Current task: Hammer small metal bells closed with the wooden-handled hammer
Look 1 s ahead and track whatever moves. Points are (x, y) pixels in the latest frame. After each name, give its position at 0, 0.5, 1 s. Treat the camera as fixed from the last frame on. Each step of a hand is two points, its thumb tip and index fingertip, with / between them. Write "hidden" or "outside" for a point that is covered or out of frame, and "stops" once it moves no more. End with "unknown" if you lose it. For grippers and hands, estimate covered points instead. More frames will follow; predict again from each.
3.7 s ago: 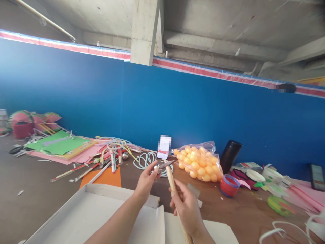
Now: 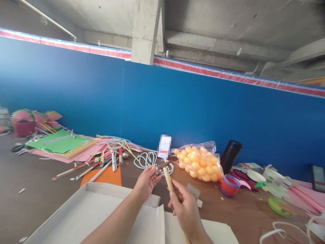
left hand: (156, 168)/(156, 166) (156, 167)/(154, 166) (136, 161)/(133, 156)

